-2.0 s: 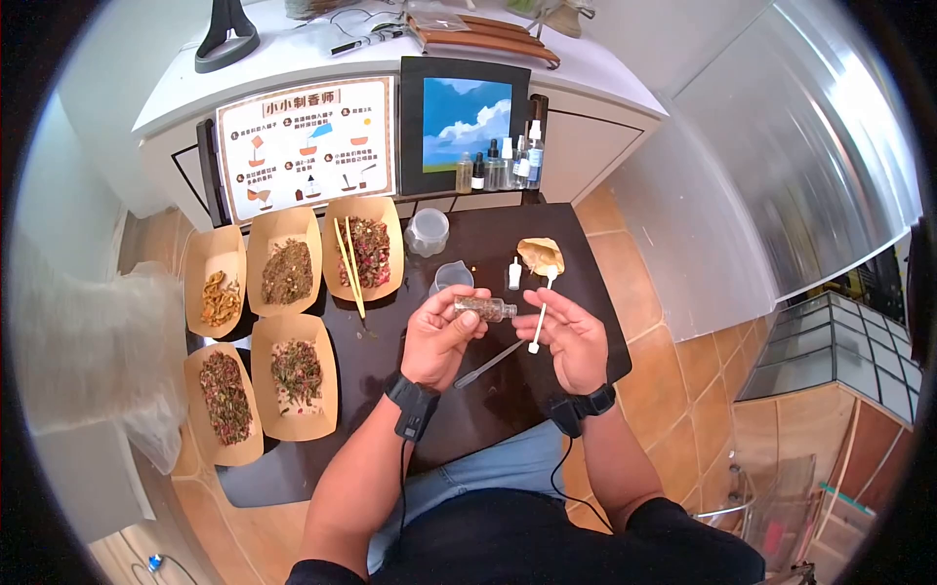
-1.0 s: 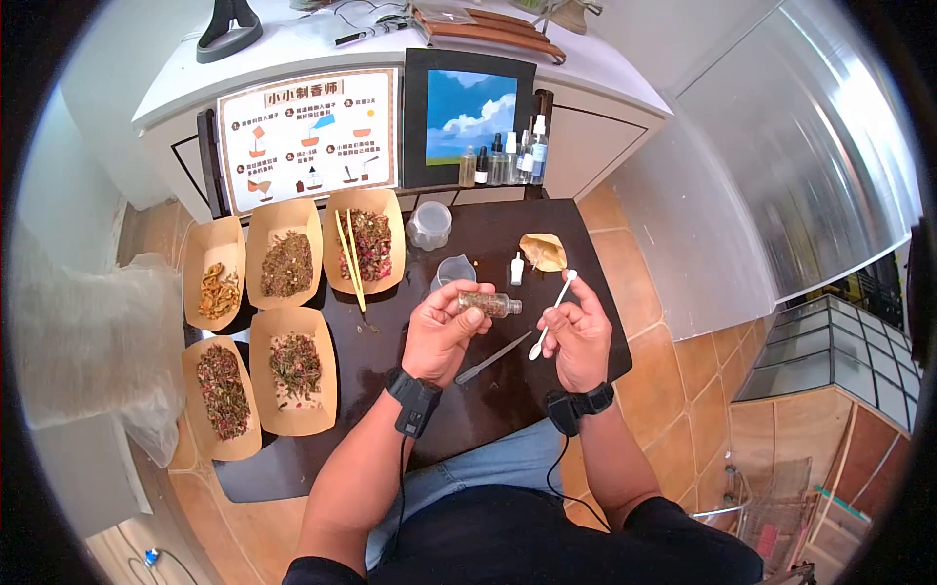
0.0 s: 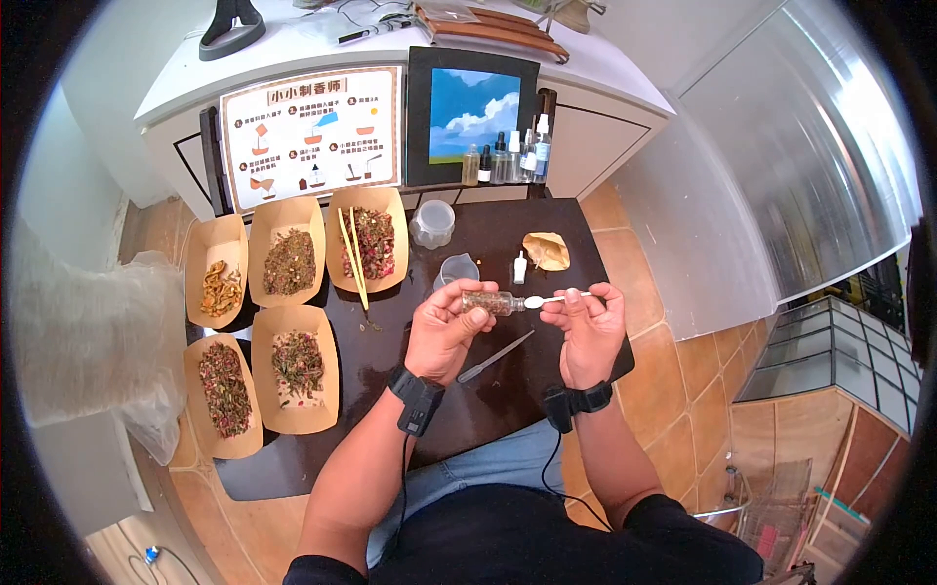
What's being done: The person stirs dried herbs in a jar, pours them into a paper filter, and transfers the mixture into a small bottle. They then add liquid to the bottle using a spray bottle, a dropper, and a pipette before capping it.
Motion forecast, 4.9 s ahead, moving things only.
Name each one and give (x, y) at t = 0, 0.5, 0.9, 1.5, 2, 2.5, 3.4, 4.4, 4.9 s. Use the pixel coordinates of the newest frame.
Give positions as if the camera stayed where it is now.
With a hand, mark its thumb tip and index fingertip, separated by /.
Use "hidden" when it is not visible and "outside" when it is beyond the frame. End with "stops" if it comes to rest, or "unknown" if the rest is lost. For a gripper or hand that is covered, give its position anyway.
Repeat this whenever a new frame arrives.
small clear bottle of herbs: (492, 303) (491, 302) (490, 302) (490, 301) (497, 306) (495, 305) (470, 290) (447, 265) (448, 263)
small white plastic spoon: (564, 298) (580, 298) (570, 302) (568, 297) (545, 305) (543, 301) (525, 276) (500, 256) (489, 256)
left hand: (483, 310)/(481, 283) (482, 310)/(481, 282) (481, 311)/(478, 282) (479, 309)/(477, 281) (492, 318)/(491, 291) (492, 318)/(487, 286) (470, 307)/(458, 266) (440, 287)/(428, 249) (442, 282)/(431, 246)
right hand: (574, 289)/(590, 286) (588, 293)/(602, 285) (567, 303)/(571, 284) (568, 299)/(569, 289) (546, 305)/(547, 298) (541, 304)/(541, 294) (548, 263)/(537, 248) (527, 243)/(524, 239) (516, 250)/(515, 242)

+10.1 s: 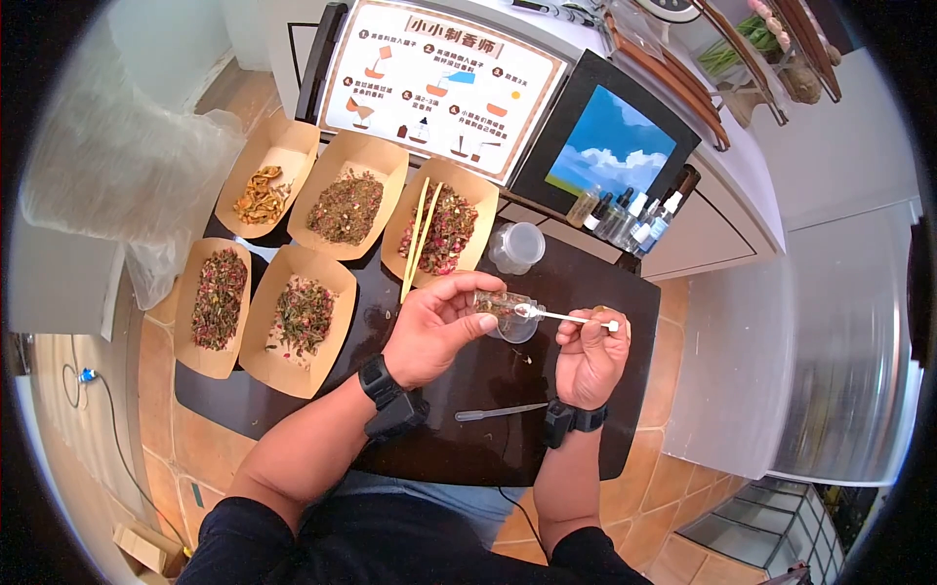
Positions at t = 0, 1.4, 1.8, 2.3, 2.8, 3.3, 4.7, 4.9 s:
small clear bottle of herbs: (508, 306) (513, 312) (507, 316) (505, 319) (500, 322) (499, 324) (486, 330) (487, 331)
small white plastic spoon: (568, 317) (547, 325) (550, 327) (555, 335) (544, 337) (559, 333) stops
left hand: (494, 323)/(499, 284) (505, 344)/(507, 289) (503, 345)/(504, 288) (502, 345)/(502, 291) (501, 348)/(503, 304) (507, 347)/(504, 304) (512, 349)/(515, 322) (514, 349)/(516, 322)
right hand: (597, 323)/(599, 318) (573, 336)/(569, 323) (572, 332)/(563, 322) (574, 343)/(562, 330) (548, 345)/(546, 331) (576, 338)/(565, 327) (577, 331)/(566, 323) (580, 329)/(568, 323)

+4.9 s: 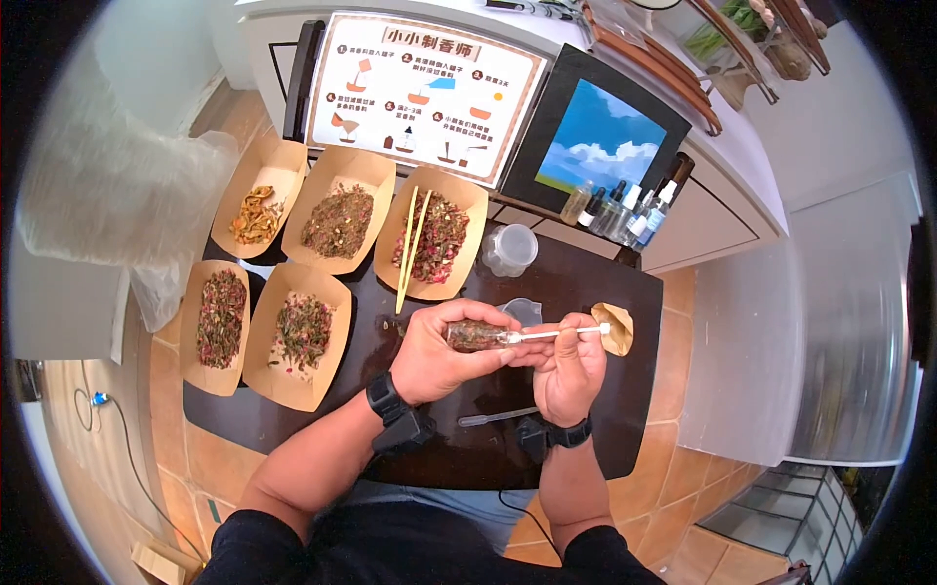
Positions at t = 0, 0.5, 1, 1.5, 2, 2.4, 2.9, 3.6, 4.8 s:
small clear bottle of herbs: (480, 336) (484, 337) (486, 337) (486, 338) (485, 335) (499, 331) stops
small white plastic spoon: (556, 333) (561, 331) (562, 330) (565, 330) (565, 329) (579, 326) (580, 326) hidden (585, 326)
left hand: (508, 353)/(509, 325) (510, 355)/(508, 326) (514, 351)/(514, 324) (513, 351)/(511, 323) (515, 350)/(510, 322) (529, 347)/(523, 317) stops

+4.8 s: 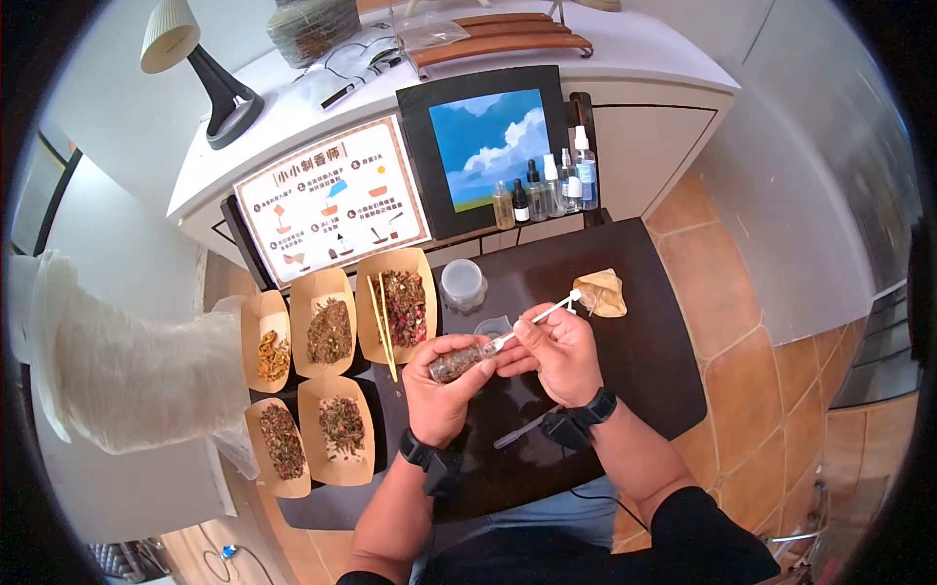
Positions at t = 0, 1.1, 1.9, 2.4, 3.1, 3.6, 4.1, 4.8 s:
small clear bottle of herbs: (460, 361) (434, 357) (432, 363) (431, 364) (436, 362) (449, 377) (447, 385) (447, 387)
small white plastic spoon: (537, 319) (548, 310) (546, 322) (533, 328) (527, 341) (619, 281) (613, 276) (577, 300)
left hand: (488, 365)/(472, 342) (452, 357)/(435, 335) (454, 363)/(438, 340) (449, 363)/(439, 341) (450, 363)/(442, 343) (405, 356)/(447, 362) (400, 354)/(440, 370) (432, 399)/(439, 365)
right hand: (525, 321)/(518, 324) (534, 307)/(530, 308) (529, 324)/(527, 317) (519, 334)/(521, 325) (506, 343)/(504, 333) (601, 284)/(607, 252) (615, 272)/(604, 254) (550, 327)/(568, 315)

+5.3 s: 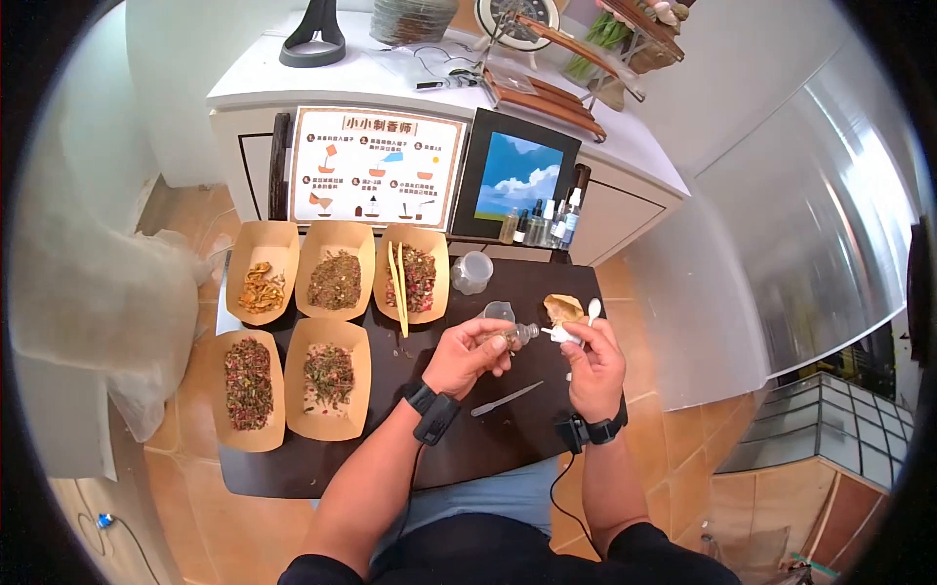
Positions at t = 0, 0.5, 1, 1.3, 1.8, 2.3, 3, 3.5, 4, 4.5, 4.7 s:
small clear bottle of herbs: (514, 338) (510, 347) (517, 356) (517, 357) (517, 360) (521, 366) (620, 279) (494, 226) stops
small white plastic spoon: (583, 341) (572, 347) (571, 363) (574, 362) (574, 364) (573, 369) (646, 326) hidden hidden hidden hidden
white spray cap: (564, 335) (547, 344) (556, 358) (555, 358) (555, 361) (553, 370) (647, 302) (508, 206) (500, 201) stops
left hand: (501, 338)/(510, 323) (512, 348)/(519, 337) (524, 369)/(526, 344) (524, 370)/(526, 346) (525, 373)/(528, 349) (527, 378)/(531, 355) (528, 370)/(530, 350) (533, 374)/(520, 386) stops
right hand: (566, 343)/(566, 326) (555, 345)/(552, 334) (549, 356)/(553, 353) (548, 356)/(554, 354) (547, 363)/(557, 362) (550, 367)/(558, 364) (642, 302)/(646, 295) (495, 209)/(510, 209) (517, 212)/(520, 199) (509, 222)/(516, 205) (509, 220)/(517, 207)

